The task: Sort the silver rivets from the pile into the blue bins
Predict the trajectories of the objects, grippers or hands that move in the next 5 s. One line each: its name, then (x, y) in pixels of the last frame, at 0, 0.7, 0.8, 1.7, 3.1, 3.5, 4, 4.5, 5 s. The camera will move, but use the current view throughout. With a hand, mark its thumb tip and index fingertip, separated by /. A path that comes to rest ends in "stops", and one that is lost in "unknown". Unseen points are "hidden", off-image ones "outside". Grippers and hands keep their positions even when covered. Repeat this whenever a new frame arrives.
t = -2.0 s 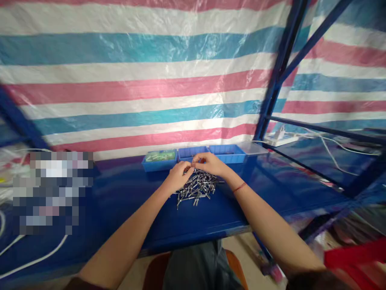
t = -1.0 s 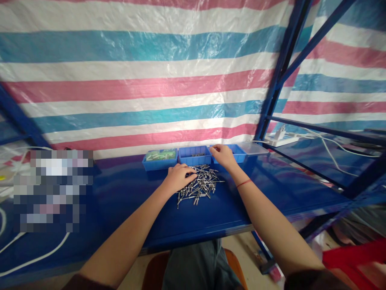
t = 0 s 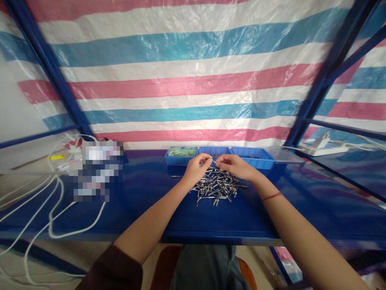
left hand: (211, 160)/(212, 160) (211, 166)/(213, 169) (211, 166)/(213, 168) (215, 169)/(215, 168) (208, 167)/(202, 157) (200, 192)/(193, 170) (220, 191)/(214, 167) (222, 185)/(216, 170) (214, 168)/(214, 171)
right hand: (216, 165)/(216, 167) (238, 150)/(236, 153) (228, 159)/(226, 162) (213, 162)/(213, 164) (240, 149)/(242, 151) (224, 182)/(229, 167) (214, 179)/(212, 176) (217, 171)/(214, 169) (212, 166)/(210, 158)

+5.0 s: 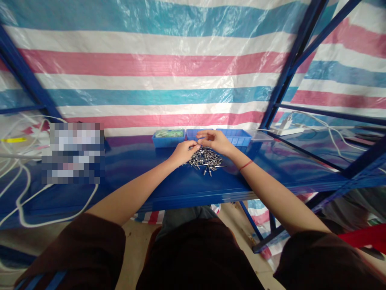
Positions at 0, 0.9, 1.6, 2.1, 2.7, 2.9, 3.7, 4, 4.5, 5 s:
silver rivet: hidden hidden hidden (198, 146) (198, 141) (199, 140) (198, 139) (219, 129) hidden hidden
left hand: (200, 146)/(200, 149) (197, 142)/(197, 141) (196, 149)/(200, 148) (198, 146)/(198, 150) (195, 141)/(196, 145) (199, 142)/(200, 144) (196, 139)/(196, 140) (199, 145)/(198, 142) (199, 152)/(200, 151) (199, 150)/(201, 150)
right hand: (198, 143)/(196, 136) (201, 140)/(200, 142) (208, 147)/(207, 148) (200, 147)/(200, 148) (198, 141)/(201, 142) (199, 140)/(201, 142) (200, 141)/(200, 143) (218, 125)/(218, 132) (209, 154)/(208, 154) (207, 145)/(204, 146)

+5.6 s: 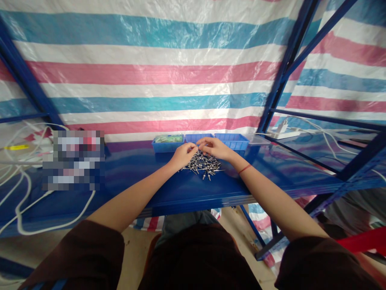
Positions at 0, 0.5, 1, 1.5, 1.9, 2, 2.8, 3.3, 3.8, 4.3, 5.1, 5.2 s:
left hand: (198, 148)/(198, 150) (200, 151)/(200, 150) (200, 151)/(200, 151) (197, 146)/(196, 144) (198, 157)/(199, 155) (199, 158)/(199, 156) (201, 156)/(200, 156) (199, 153)/(199, 153) (197, 149)/(198, 149) (199, 157)/(201, 158) (199, 153)/(199, 156) (199, 151)/(197, 157)
right hand: (199, 149)/(196, 146) (197, 146)/(199, 147) (197, 147)/(197, 148) (200, 144)/(201, 146) (222, 129)/(221, 135) (217, 132)/(217, 138) (200, 152)/(200, 152) (198, 148)/(198, 150) (201, 150)/(200, 152) (221, 131)/(219, 135) (201, 152)/(199, 154) (199, 153)/(199, 154)

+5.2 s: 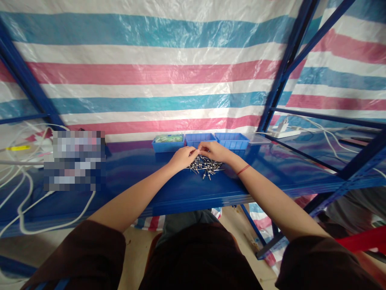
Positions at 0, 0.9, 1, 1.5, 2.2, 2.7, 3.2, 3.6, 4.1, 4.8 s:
silver rivet: hidden hidden hidden hidden hidden hidden hidden hidden (202, 149) (197, 143)
left hand: (199, 151)/(197, 156) (196, 147)/(198, 152) (197, 148)/(198, 151) (197, 147)/(195, 147) (200, 160)/(200, 161) (207, 169)/(207, 163) (201, 160)/(204, 161) (207, 168)/(208, 166) (202, 153)/(202, 153) (195, 144)/(195, 147)
right hand: (199, 153)/(199, 154) (198, 146)/(198, 145) (198, 146)/(198, 145) (200, 147)/(199, 149) (205, 143)/(206, 148) (202, 149)/(202, 154) (202, 150)/(202, 154) (202, 151)/(202, 155) (204, 151)/(200, 153) (198, 141)/(199, 144)

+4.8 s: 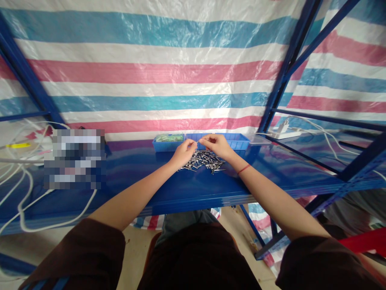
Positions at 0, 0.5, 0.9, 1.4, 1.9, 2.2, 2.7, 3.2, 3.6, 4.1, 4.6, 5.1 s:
silver rivet: hidden hidden hidden hidden hidden hidden (197, 154) (196, 149) (197, 149) (196, 144) (214, 135) hidden
left hand: (196, 143)/(196, 146) (198, 145)/(200, 148) (198, 143)/(197, 143) (200, 148)/(201, 149) (198, 158)/(198, 161) (197, 155)/(196, 159) (195, 151)/(197, 153) (198, 154)/(198, 152) (198, 151)/(198, 152) (196, 145)/(196, 144) (197, 150)/(197, 144) (200, 159)/(200, 158)
right hand: (199, 141)/(201, 144) (200, 140)/(201, 141) (200, 141)/(199, 141) (225, 131)/(224, 135) (213, 133)/(211, 141) (202, 150)/(203, 154) (201, 160)/(198, 162) (198, 149)/(197, 150) (198, 148)/(198, 150) (201, 146)/(199, 147) (213, 133)/(213, 138) (206, 138)/(207, 141)

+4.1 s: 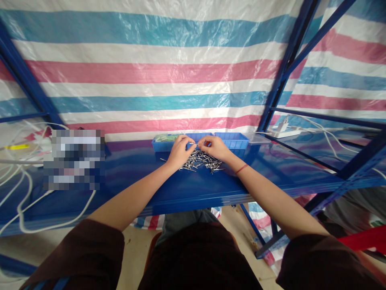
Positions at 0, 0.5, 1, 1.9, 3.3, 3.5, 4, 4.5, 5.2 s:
silver rivet: (195, 144) (213, 134) hidden hidden hidden hidden hidden hidden hidden
silver rivet: hidden hidden hidden (198, 148) (198, 143) (198, 142) (224, 127) hidden hidden
left hand: (195, 145)/(195, 144) (196, 150)/(196, 144) (200, 159)/(199, 158) (196, 148)/(198, 150) (197, 143)/(197, 143) (196, 143)/(196, 142) (196, 154)/(198, 153) (197, 159)/(198, 161) (193, 158)/(193, 157)
right hand: (200, 146)/(198, 147) (212, 132)/(213, 137) (205, 137)/(206, 140) (199, 149)/(199, 150) (197, 146)/(198, 149) (199, 143)/(200, 144) (223, 129)/(224, 127) (215, 138)/(215, 132) (209, 147)/(207, 146)

